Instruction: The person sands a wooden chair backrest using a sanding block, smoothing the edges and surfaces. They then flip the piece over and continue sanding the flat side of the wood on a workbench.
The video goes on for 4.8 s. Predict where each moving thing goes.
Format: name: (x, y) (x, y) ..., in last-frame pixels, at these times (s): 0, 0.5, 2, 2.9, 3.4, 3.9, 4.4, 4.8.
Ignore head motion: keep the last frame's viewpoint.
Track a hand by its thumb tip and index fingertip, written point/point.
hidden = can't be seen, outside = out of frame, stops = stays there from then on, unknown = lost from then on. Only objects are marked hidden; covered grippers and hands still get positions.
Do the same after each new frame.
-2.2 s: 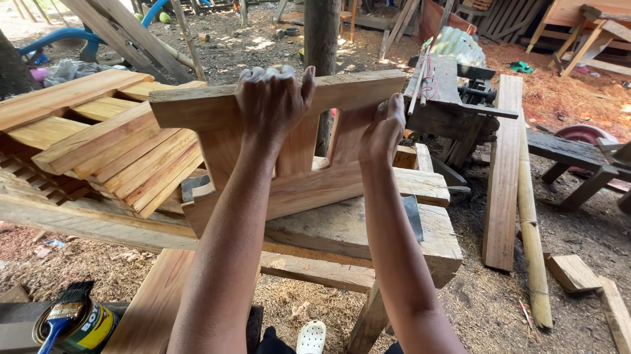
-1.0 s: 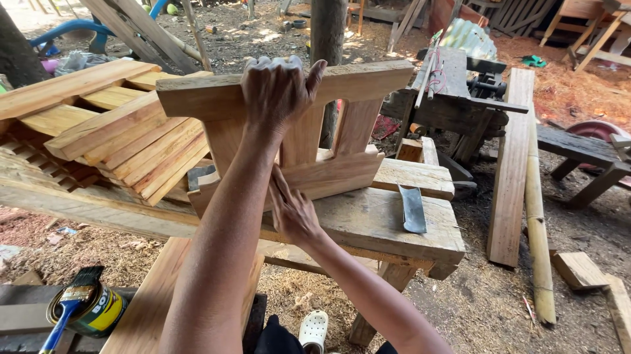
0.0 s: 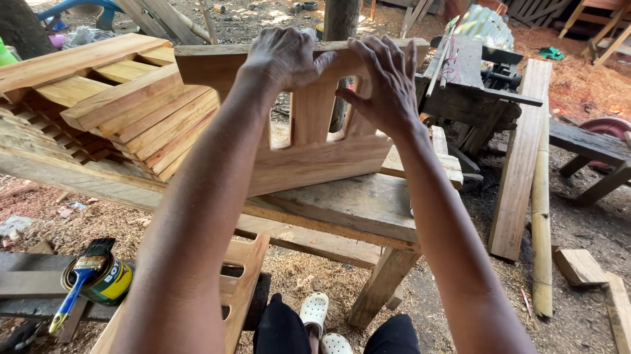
wooden slatted chair backrest: (308, 118) (320, 138) (343, 213) (381, 203) (370, 204) (371, 203) (366, 202) (362, 207)
folded gray sandpaper: (421, 197) (421, 197) (495, 177) (547, 251) (490, 253) (452, 243) (440, 238) (435, 233)
left hand: (335, 57)/(301, 56) (254, 131)/(235, 95) (344, 310)/(368, 289) (485, 284)/(450, 238) (433, 215)/(420, 195) (338, 184)/(330, 166) (335, 194)/(325, 172) (332, 211)/(320, 187)
right hand: (335, 92)/(357, 36) (358, 115)/(376, 66) (484, 196)/(485, 190) (553, 279)/(546, 271) (502, 275)/(501, 260) (420, 254)/(443, 233) (413, 246)/(430, 222) (419, 248)/(430, 219)

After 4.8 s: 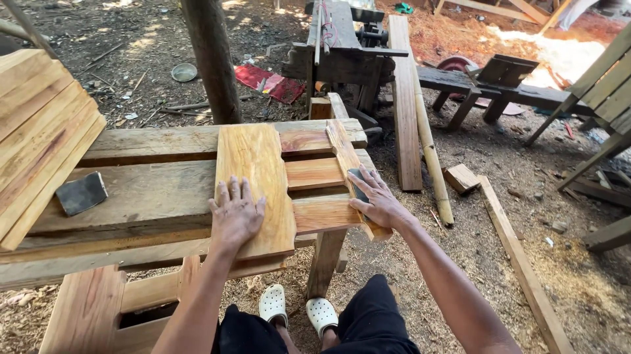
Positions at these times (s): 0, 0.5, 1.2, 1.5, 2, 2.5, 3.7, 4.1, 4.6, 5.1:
folded gray sandpaper: (359, 185) (369, 210) (339, 126) (342, 131) (371, 188) (343, 124) (339, 124) (338, 126) (376, 197) (339, 124)
left hand: (262, 195)/(241, 176) (263, 175)/(239, 158) (272, 174)/(242, 156) (271, 176)/(240, 156) (272, 175)/(242, 156) stops
right hand: (350, 202)/(351, 174) (362, 236)/(361, 201) (324, 132)/(329, 117) (326, 138)/(331, 120) (360, 202)/(365, 177) (328, 124)/(336, 112) (328, 128)/(331, 114) (328, 132)/(331, 117) (371, 215)/(370, 187) (329, 128)/(332, 115)

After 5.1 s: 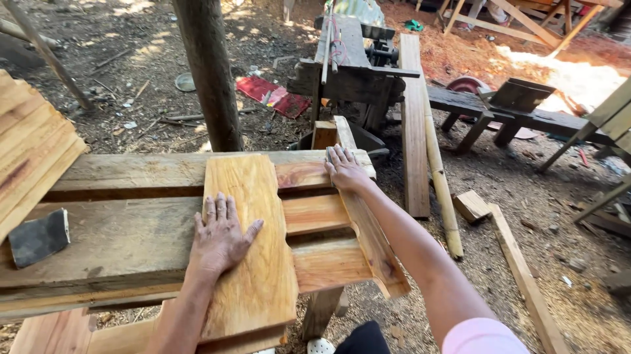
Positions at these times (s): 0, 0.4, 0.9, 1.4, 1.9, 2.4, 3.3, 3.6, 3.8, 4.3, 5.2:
folded gray sandpaper: (338, 158) (334, 157) (372, 244) (340, 161) (338, 163) (382, 256) (334, 153) (343, 167) (341, 169) (336, 161) (333, 158)
right hand: (327, 163)/(331, 147) (323, 161)/(329, 144) (363, 266)/(364, 233) (327, 169)/(330, 150) (329, 171)/(332, 153) (377, 282)/(375, 245) (322, 157)/(327, 141) (333, 178)/(344, 157) (330, 178)/(344, 156) (327, 179)/(332, 153) (326, 173)/(333, 148)

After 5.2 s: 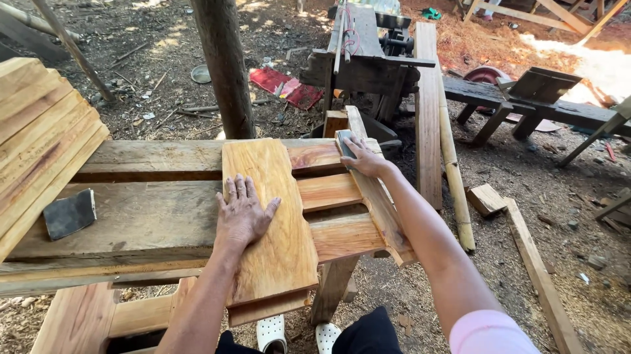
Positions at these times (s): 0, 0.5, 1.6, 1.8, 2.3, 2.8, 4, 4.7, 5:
folded gray sandpaper: (346, 145) (345, 139) (346, 131) (348, 136) (370, 168) (375, 181) (372, 180) (363, 166) (361, 156)
right hand: (339, 159)/(346, 135) (336, 153)/(342, 131) (333, 138)/(344, 123) (337, 146)/(349, 129) (359, 182)/(373, 157) (359, 194)/(376, 165) (368, 198)/(372, 168) (355, 180)/(369, 155) (353, 169)/(370, 149)

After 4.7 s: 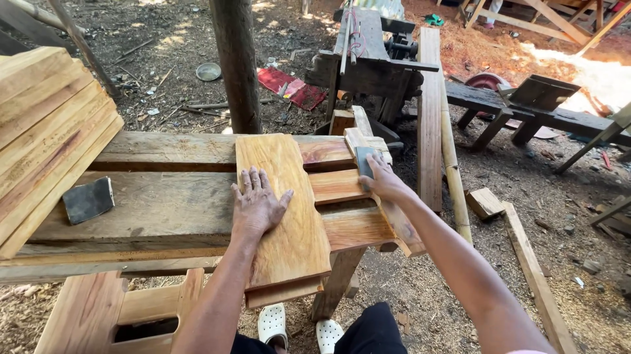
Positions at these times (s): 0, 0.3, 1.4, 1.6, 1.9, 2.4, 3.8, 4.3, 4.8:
folded gray sandpaper: (367, 163) (364, 154) (376, 176) (384, 185) (397, 205) (398, 217) (380, 186) (387, 223) (356, 144)
right hand: (358, 177)/(372, 153) (357, 166)/(373, 148) (370, 192)/(385, 168) (378, 201)/(395, 177) (391, 224)/(405, 198) (394, 238)/(408, 210) (378, 174)/(377, 170) (380, 234)/(391, 199) (346, 150)/(357, 134)

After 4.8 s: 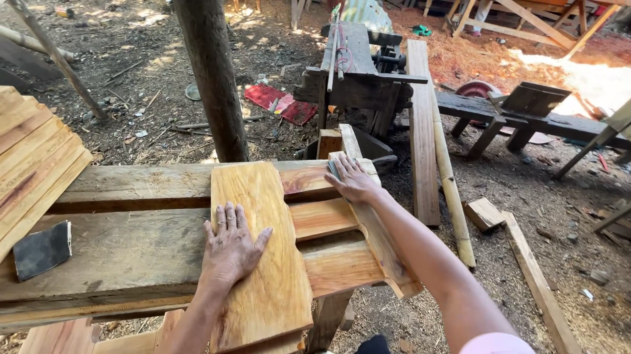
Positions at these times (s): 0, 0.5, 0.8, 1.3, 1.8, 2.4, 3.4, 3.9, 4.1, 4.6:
folded gray sandpaper: (337, 168) (333, 162) (355, 228) (340, 185) (329, 154) hidden (250, 259) (261, 270) (255, 268) (253, 271)
left hand: (269, 229)/(233, 205) (267, 228)/(233, 205) (267, 228)/(232, 204) (268, 227)/(234, 203) (268, 224)/(233, 201) (267, 222)/(239, 204) (243, 283)/(237, 255) (265, 294)/(261, 264) (256, 289)/(265, 260) (255, 294)/(266, 265)
right hand: (326, 176)/(338, 157) (324, 167)/(335, 151) (352, 245)/(357, 210) (335, 196)/(342, 171) (317, 156)/(331, 141) (391, 271)/(393, 244) (344, 253)/(367, 223) (361, 226)/(367, 201) (360, 234)/(364, 208) (308, 237)/(307, 211)

